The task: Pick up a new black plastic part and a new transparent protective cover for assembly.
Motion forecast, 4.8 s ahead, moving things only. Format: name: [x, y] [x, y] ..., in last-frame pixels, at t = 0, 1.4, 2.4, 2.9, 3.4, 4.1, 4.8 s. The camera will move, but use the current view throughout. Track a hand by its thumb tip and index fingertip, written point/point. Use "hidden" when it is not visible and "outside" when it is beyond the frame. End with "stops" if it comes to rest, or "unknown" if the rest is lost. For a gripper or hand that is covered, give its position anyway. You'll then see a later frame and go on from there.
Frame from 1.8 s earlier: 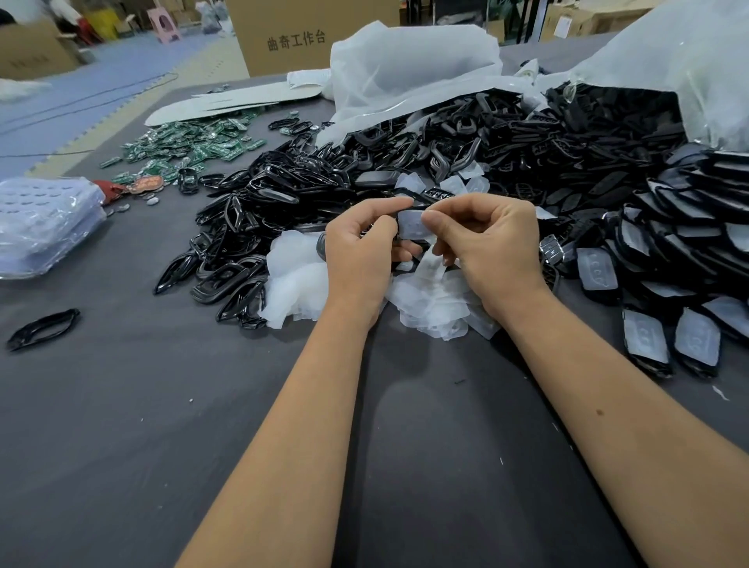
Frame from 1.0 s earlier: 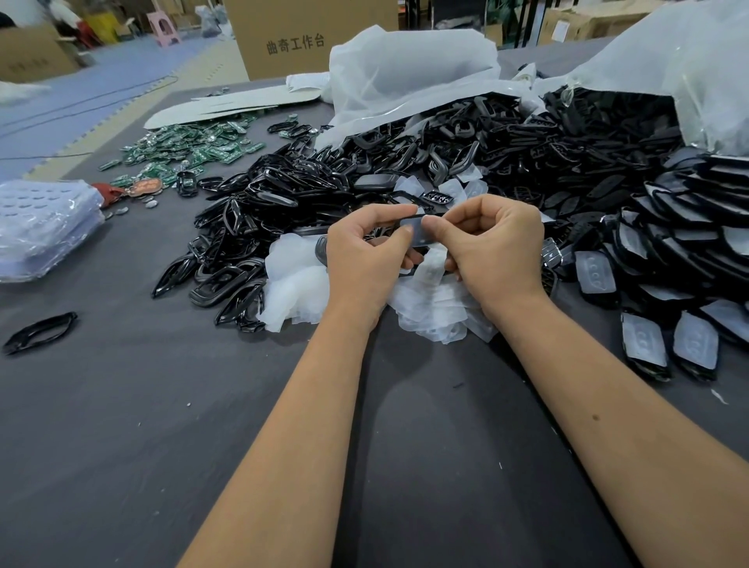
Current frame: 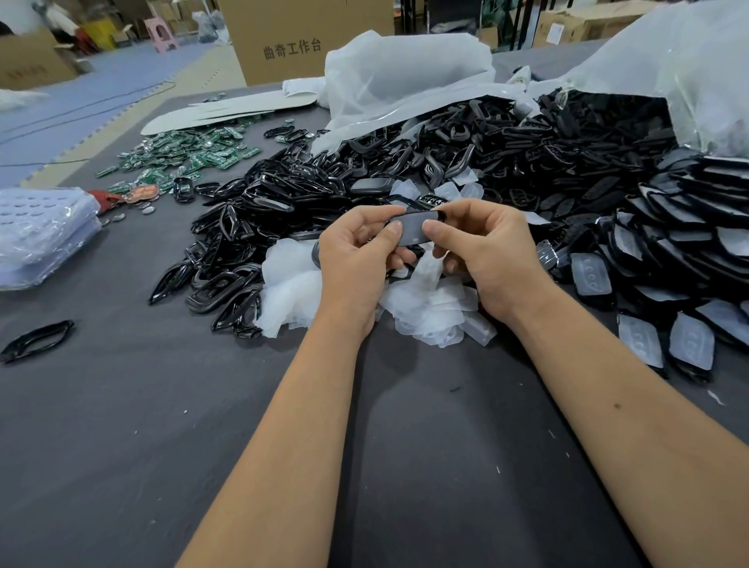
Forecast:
left hand: [394, 232]/[401, 218] [408, 235]/[407, 223] [404, 233]/[401, 223] [410, 234]/[405, 225] stops
right hand: [424, 230]/[431, 224] [426, 226]/[433, 220] [433, 217]/[437, 219] [434, 218]/[438, 222] [435, 218]/[438, 222] [423, 224]/[433, 227] [430, 224]/[426, 225]

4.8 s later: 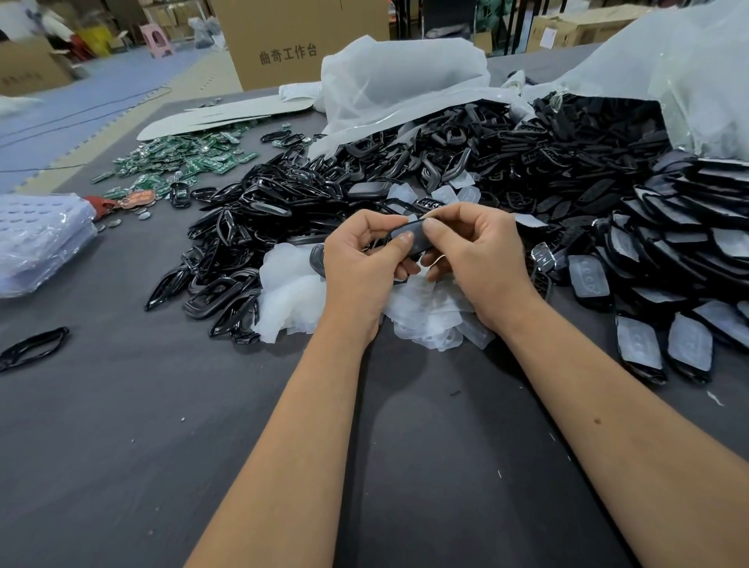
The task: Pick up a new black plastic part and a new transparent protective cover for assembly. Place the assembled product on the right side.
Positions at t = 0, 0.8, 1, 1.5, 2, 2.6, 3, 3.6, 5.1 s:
black key fob shell: [411, 237] [412, 236] [412, 238] [409, 235] [400, 214] [404, 216] [403, 220] [648, 147] [604, 193]
translucent protective cover: [411, 237] [412, 236] [413, 238] [409, 236] [400, 211] [406, 216] [404, 220] hidden [603, 190]
left hand: [406, 242]/[404, 232] [399, 240]/[408, 225] [400, 240]/[409, 225] [395, 242]/[391, 225] [364, 203]/[392, 218] [387, 224]/[400, 222] [385, 225]/[401, 219] [604, 191]/[609, 127] [459, 175]/[447, 173]
right hand: [428, 227]/[424, 229] [424, 230]/[423, 228] [434, 230]/[423, 229] [433, 224]/[429, 215] [415, 232]/[412, 217] [423, 236]/[417, 220] [419, 241]/[414, 228] [711, 144]/[679, 125] [518, 186]/[505, 174]

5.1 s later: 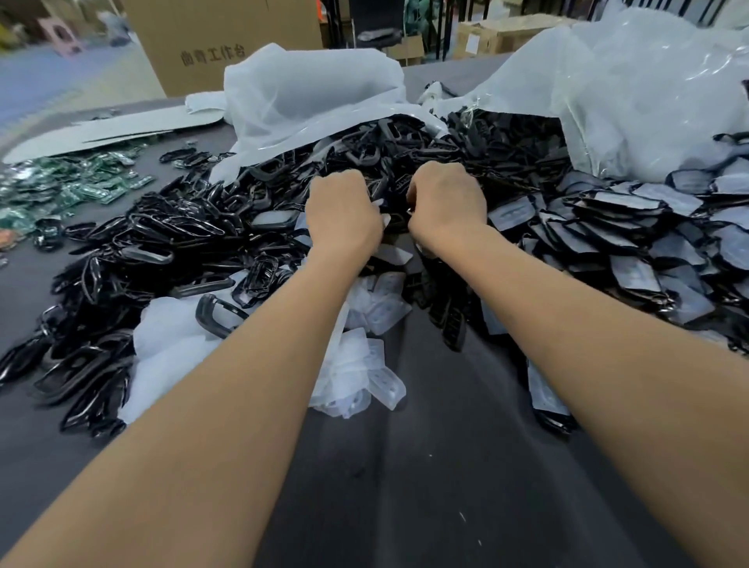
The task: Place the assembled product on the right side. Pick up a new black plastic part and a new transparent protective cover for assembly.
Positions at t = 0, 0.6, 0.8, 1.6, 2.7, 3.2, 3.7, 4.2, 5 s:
black key fob frame: hidden [274, 222] [241, 280] [269, 283] [302, 287] [304, 290] [307, 283] [305, 285] [251, 272]
black button panel: hidden [356, 239] [341, 261] [313, 275] [310, 286] [312, 287] [310, 283] [307, 285] [255, 272]
left hand: [372, 200]/[359, 198] [265, 234]/[286, 241] [235, 280]/[258, 276] [258, 289]/[275, 267] [279, 303]/[300, 273] [292, 293]/[301, 276] [304, 298]/[300, 280] [300, 297]/[296, 282] [240, 280]/[236, 268]
right hand: [432, 210]/[419, 197] [348, 242]/[358, 266] [335, 266]/[332, 289] [323, 287]/[322, 267] [318, 276]/[331, 273] [318, 275]/[333, 277] [314, 281]/[333, 281] [320, 287]/[330, 287] [273, 373]/[295, 358]

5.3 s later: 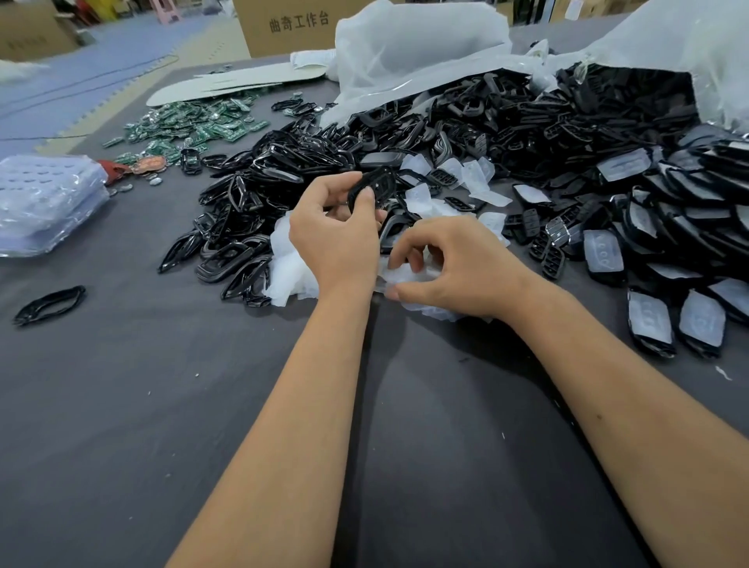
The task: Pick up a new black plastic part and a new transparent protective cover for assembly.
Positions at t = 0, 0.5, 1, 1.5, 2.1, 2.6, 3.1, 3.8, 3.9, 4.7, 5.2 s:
black key fob frame: [372, 190] [370, 186] [360, 182] [398, 189] [403, 183] [420, 206] [412, 207] [421, 206] [422, 206] [426, 211] [433, 210]
black button panel: [376, 190] [373, 185] [364, 181] [402, 188] [408, 181] [423, 205] hidden hidden hidden hidden hidden
translucent protective cover: [404, 276] [424, 230] [456, 191] [466, 193] [462, 178] [473, 171] [431, 203] [430, 209] [428, 210] [429, 211] [435, 210]
left hand: [362, 196]/[359, 184] [359, 192]/[357, 179] [352, 191]/[347, 179] [387, 195]/[388, 180] [392, 189]/[391, 175] [409, 211]/[413, 196] [408, 218]/[420, 195] [406, 219]/[427, 196] [408, 220]/[427, 195] [418, 212]/[426, 195] [423, 211]/[431, 192]
right hand: [388, 292]/[395, 271] [437, 221]/[429, 212] [457, 206]/[462, 172] [460, 191]/[466, 183] [463, 181]/[468, 179] [474, 181]/[478, 178] [449, 193]/[448, 192] [447, 194]/[455, 204] [446, 193]/[455, 205] [439, 195]/[456, 208] [445, 203]/[453, 200]

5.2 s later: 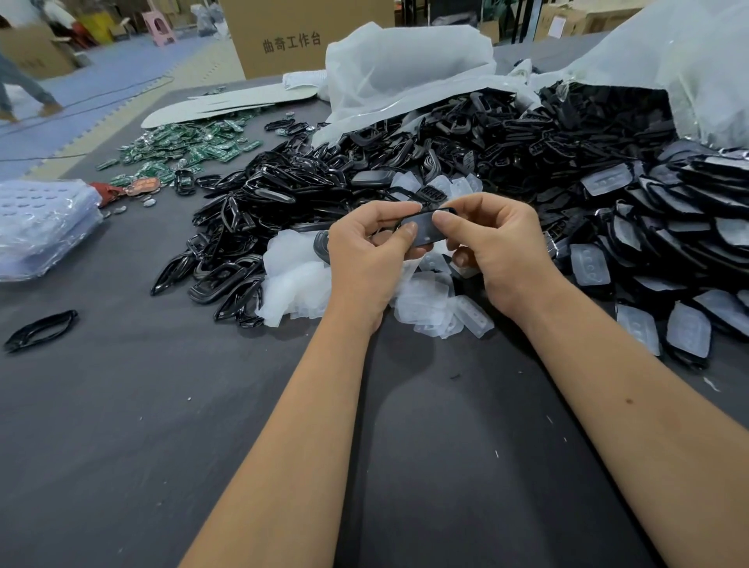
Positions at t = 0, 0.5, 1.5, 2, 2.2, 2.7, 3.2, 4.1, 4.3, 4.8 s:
black key fob frame: [423, 227] [423, 230] [420, 229] [422, 231] [423, 233] [426, 232] [415, 233] [404, 210] stops
translucent protective cover: [424, 227] [423, 230] [419, 227] [421, 231] [423, 233] [426, 232] [416, 230] [406, 209] stops
left hand: [412, 229]/[419, 211] [420, 234]/[418, 215] [415, 237]/[417, 217] [413, 234]/[413, 222] [412, 234]/[415, 221] [415, 233]/[414, 221] [405, 235]/[408, 222] [392, 213]/[394, 204] [391, 213]/[392, 208] [389, 214]/[398, 214]
right hand: [434, 221]/[441, 218] [436, 223]/[443, 225] [430, 224]/[431, 219] [429, 226]/[428, 222] [440, 226]/[427, 220] [439, 227]/[428, 220] [429, 221]/[420, 219] [426, 234]/[415, 212] [426, 233]/[422, 208] [425, 239]/[440, 216]

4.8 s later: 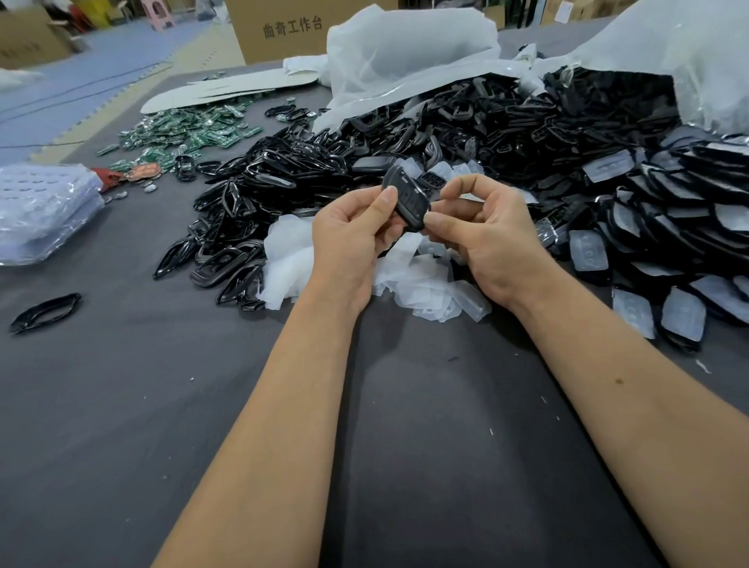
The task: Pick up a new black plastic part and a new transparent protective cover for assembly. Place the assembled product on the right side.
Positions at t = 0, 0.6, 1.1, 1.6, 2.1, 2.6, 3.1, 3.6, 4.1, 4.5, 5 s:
black key fob frame: [407, 197] [571, 161] hidden hidden hidden hidden [582, 193] stops
translucent protective cover: [408, 197] hidden hidden hidden hidden hidden [582, 191] stops
black key fob frame: hidden hidden hidden hidden hidden hidden [409, 153] [393, 198] [407, 201] [410, 210] [417, 218]
black button panel: hidden hidden hidden hidden hidden hidden [463, 198] [445, 204] [434, 206] [421, 205] [424, 218]
left hand: [390, 199]/[399, 199] [544, 166]/[530, 135] [679, 199]/[689, 140] [494, 195]/[490, 189] [475, 150]/[454, 159] [442, 113]/[442, 154] [403, 171]/[393, 152] [389, 207]/[382, 190] [394, 220]/[398, 194] [391, 221]/[402, 200] [392, 219]/[410, 204]
right hand: [426, 224]/[441, 201] [604, 176]/[598, 157] outside/[741, 142] [561, 179]/[538, 166] [502, 179]/[504, 169] [517, 158]/[505, 150] [439, 201]/[444, 195] [433, 214]/[433, 201] [430, 219]/[423, 199] [432, 206]/[436, 207] [423, 223]/[428, 223]

